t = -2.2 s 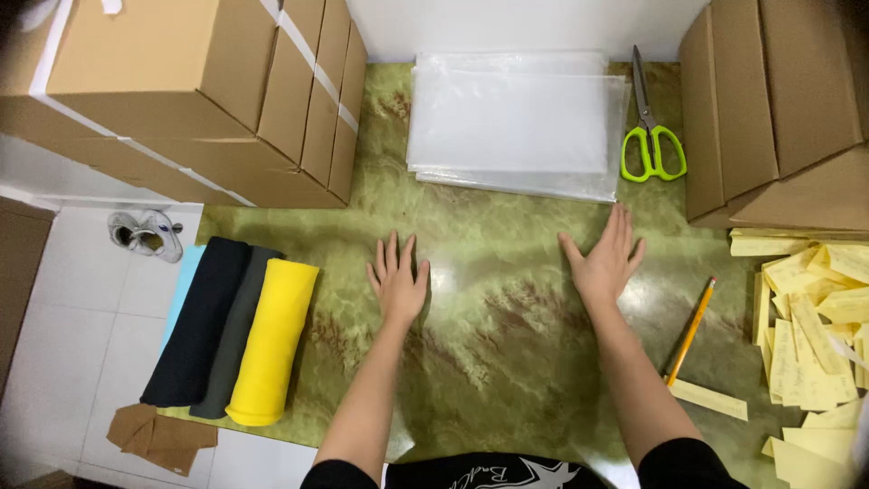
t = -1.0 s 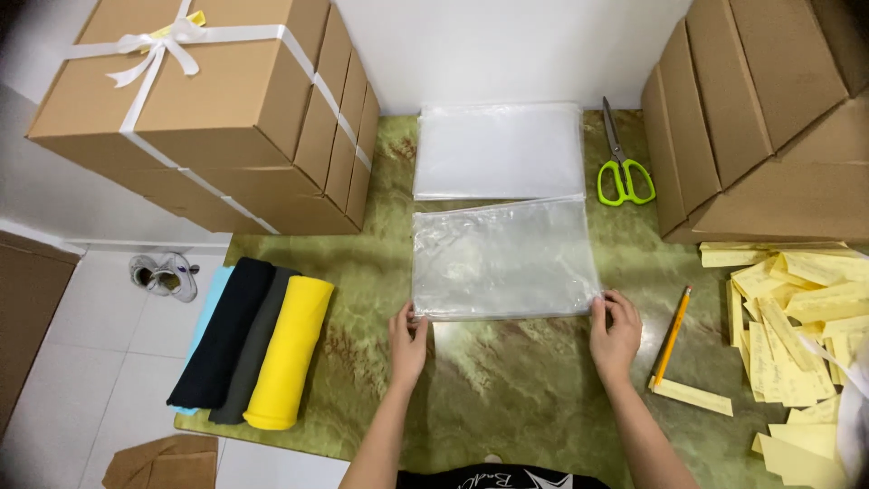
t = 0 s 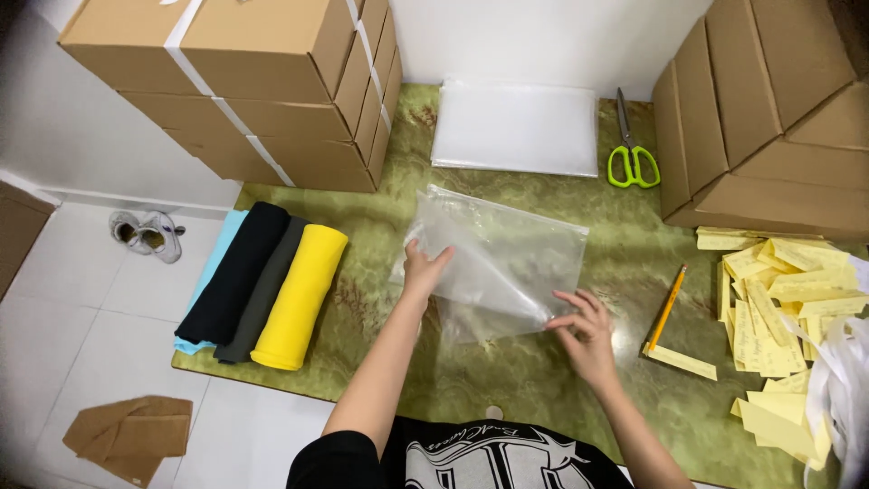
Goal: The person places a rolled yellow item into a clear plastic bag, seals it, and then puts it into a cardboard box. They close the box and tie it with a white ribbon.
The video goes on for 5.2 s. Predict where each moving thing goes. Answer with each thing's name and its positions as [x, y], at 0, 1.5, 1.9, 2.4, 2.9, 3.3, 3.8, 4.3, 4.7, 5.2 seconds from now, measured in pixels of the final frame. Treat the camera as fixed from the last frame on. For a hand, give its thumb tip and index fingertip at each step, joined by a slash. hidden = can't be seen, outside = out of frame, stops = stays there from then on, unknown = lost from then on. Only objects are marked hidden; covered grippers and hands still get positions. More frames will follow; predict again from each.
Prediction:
clear plastic zip bag: [494, 264] [517, 248] [487, 239] [482, 245] [466, 246] [469, 245] [469, 240] [469, 237] [471, 245] [479, 246]
left hand: [450, 244]/[415, 241] [456, 269]/[447, 252] [433, 302]/[408, 282] [418, 312]/[423, 295] [541, 323]/[545, 308] [550, 306]/[549, 306] [503, 311]/[499, 311] [382, 302]/[376, 310] [387, 319]/[380, 322] [408, 325]/[401, 322]
right hand: [551, 325]/[546, 325] [515, 316]/[511, 323] [447, 313]/[446, 323] [588, 281]/[584, 287] [552, 310]/[549, 320] [555, 302]/[550, 316] [558, 309]/[556, 315] [561, 305]/[560, 312] [564, 313]/[563, 319] [577, 290]/[560, 309]

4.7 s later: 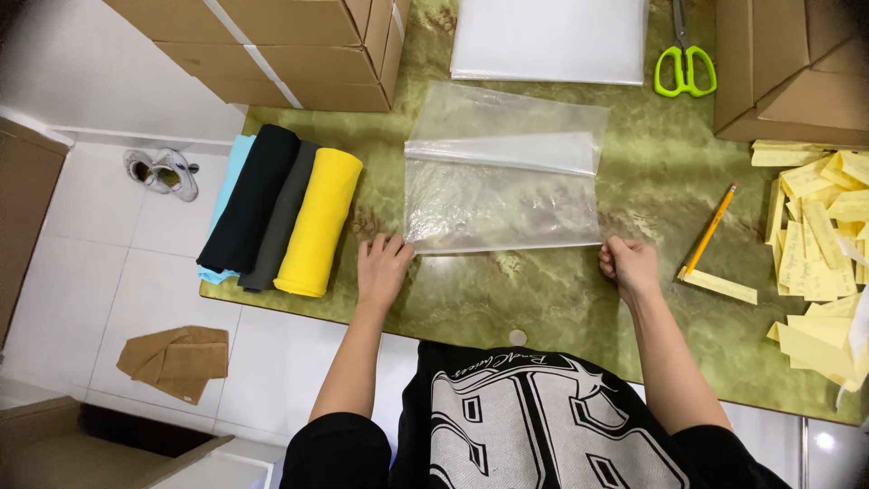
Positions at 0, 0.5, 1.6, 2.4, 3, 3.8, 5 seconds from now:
clear plastic zip bag: [504, 170] [512, 171] [510, 174] [523, 160] [561, 107] [560, 166] [569, 231]
left hand: [414, 251]/[407, 254] [436, 258]/[429, 254] [446, 260]/[432, 255] [453, 211]/[456, 204] [476, 149]/[477, 143] [509, 225]/[503, 233] [488, 179]/[481, 157]
right hand: [603, 243]/[602, 249] [622, 217]/[600, 239] [605, 229]/[605, 241] [614, 216]/[611, 219] [684, 168]/[679, 180] [560, 241]/[545, 232] [536, 280]/[569, 217]

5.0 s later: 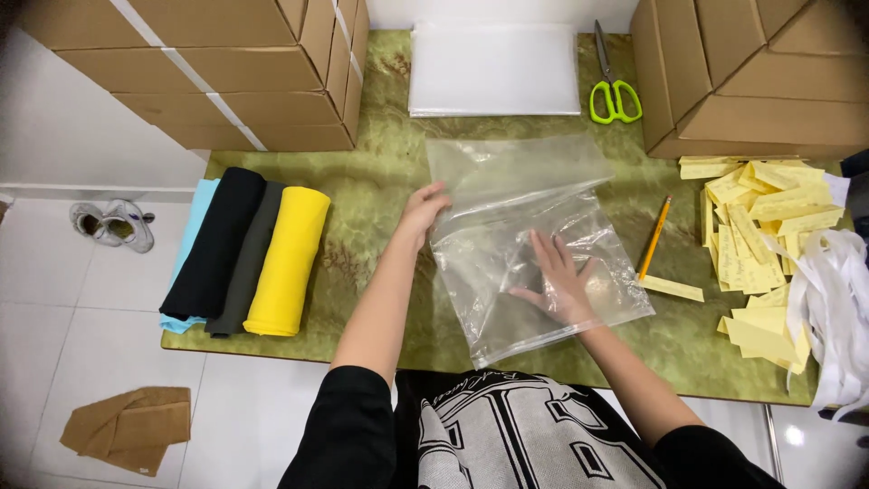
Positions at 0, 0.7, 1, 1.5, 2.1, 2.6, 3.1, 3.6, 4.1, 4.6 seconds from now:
clear plastic zip bag: [532, 244] [516, 210] [519, 187] [520, 207] [532, 202] [509, 162] [490, 171] [493, 174] [492, 186] [472, 191]
rolled yellow cloth: [288, 261] [288, 261] [288, 261] [288, 261] [288, 261] [288, 261] [288, 261] [321, 261] [412, 214] [579, 272]
left hand: [452, 201]/[444, 182] [531, 315]/[530, 236] [498, 262]/[509, 229] [505, 258]/[515, 221] [526, 266]/[544, 245] [503, 244]/[519, 218] [416, 245]/[398, 212] [337, 251]/[299, 257] [436, 213]/[389, 201] [568, 259]/[549, 247]
right hand: [506, 293]/[530, 230] [498, 242]/[516, 191] [500, 190]/[512, 149] [486, 177]/[496, 128] [472, 168]/[471, 111] [485, 233]/[477, 188] [503, 266]/[508, 234] [504, 266]/[510, 238] [522, 265]/[522, 276] [579, 237]/[578, 247]

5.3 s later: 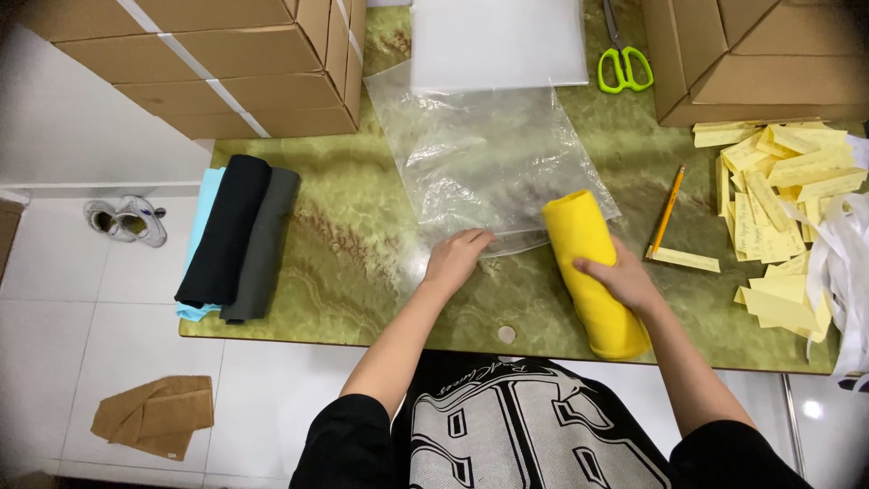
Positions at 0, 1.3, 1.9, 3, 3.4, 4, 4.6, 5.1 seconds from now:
clear plastic zip bag: [486, 163] [468, 167] [501, 185] [520, 195] [508, 183] [503, 183] [509, 198] [510, 198]
rolled yellow cloth: [595, 274] [509, 193] [507, 178] [516, 187] [496, 131] [496, 107] stops
left hand: [477, 246]/[493, 241] [472, 259]/[486, 240] [443, 294]/[457, 254] [433, 242]/[445, 254] [436, 233]/[438, 242] [429, 241]/[430, 246] [429, 246]/[428, 253] [446, 258]/[442, 262]
right hand: [566, 263]/[587, 240] [528, 164]/[521, 172] [558, 216]/[559, 232] [500, 230]/[506, 211] [487, 163]/[491, 149] [526, 155]/[555, 114] [554, 266]/[557, 223] [570, 246]/[568, 244]

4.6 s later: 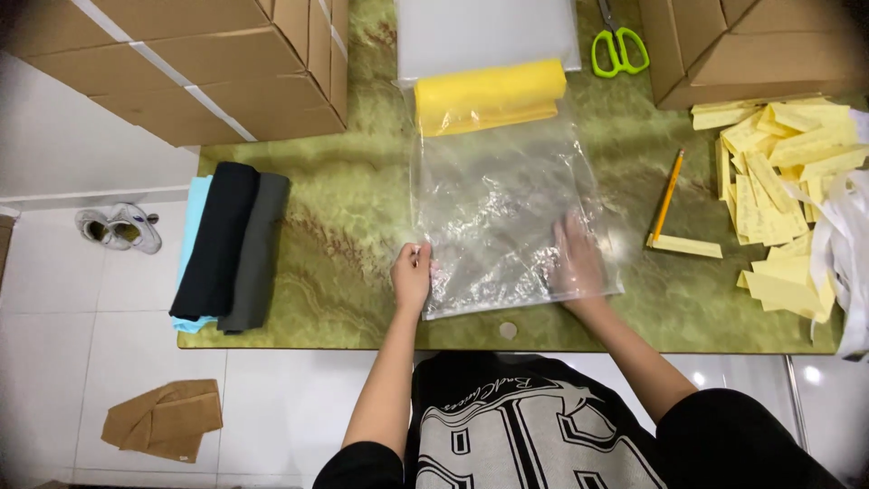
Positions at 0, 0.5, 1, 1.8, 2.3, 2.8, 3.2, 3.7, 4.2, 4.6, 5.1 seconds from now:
left hand: [425, 247]/[425, 254] [444, 259]/[440, 264] [427, 257]/[419, 256] [472, 155]/[457, 120] [465, 176]/[458, 145] [439, 185]/[416, 162] [471, 242]/[463, 213] [423, 269]/[403, 245] [400, 291]/[397, 263] [433, 292]/[432, 289] [426, 290]/[429, 298]
right hand: [554, 263]/[556, 219] [570, 244]/[568, 242] [552, 252]/[558, 221] [506, 137]/[503, 97] [462, 173]/[460, 147] [563, 154]/[571, 130] [487, 237]/[482, 209] [539, 258]/[531, 238] [437, 322]/[438, 309] [443, 297]/[444, 297] [433, 293]/[438, 293]

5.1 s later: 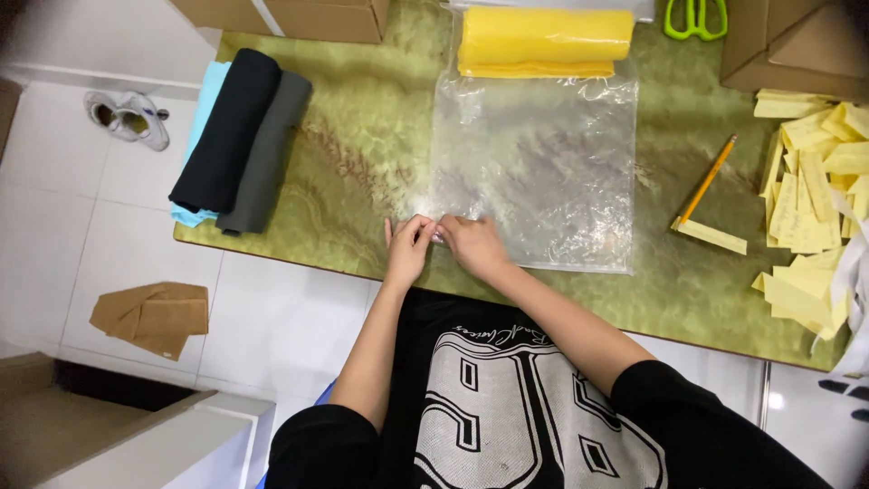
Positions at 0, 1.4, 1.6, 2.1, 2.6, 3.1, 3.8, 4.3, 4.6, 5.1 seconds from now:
clear plastic zip bag: [538, 139] [555, 137] [557, 137] [557, 138] [520, 115] [526, 142] [525, 155] [541, 71] [543, 29] [528, 145]
rolled yellow cloth: [545, 42] [545, 42] [545, 42] [545, 42] [545, 42] [545, 42] [545, 42] [543, 28] [537, 41] [526, 118]
left hand: [434, 223]/[435, 232] [485, 222]/[475, 229] [482, 221]/[473, 232] [485, 212]/[480, 222] [388, 160]/[388, 170] [409, 167]/[418, 179] [432, 131]/[427, 132] [430, 3]/[437, 9] outside [412, 171]/[413, 183]
right hand: [440, 227]/[446, 230] [474, 238]/[484, 235] [473, 234]/[480, 235] [487, 224]/[483, 225] [586, 235]/[585, 236] [646, 203]/[642, 204] [619, 151]/[622, 158] [689, 24]/[682, 36] outside/[687, 8] [638, 202]/[635, 203]

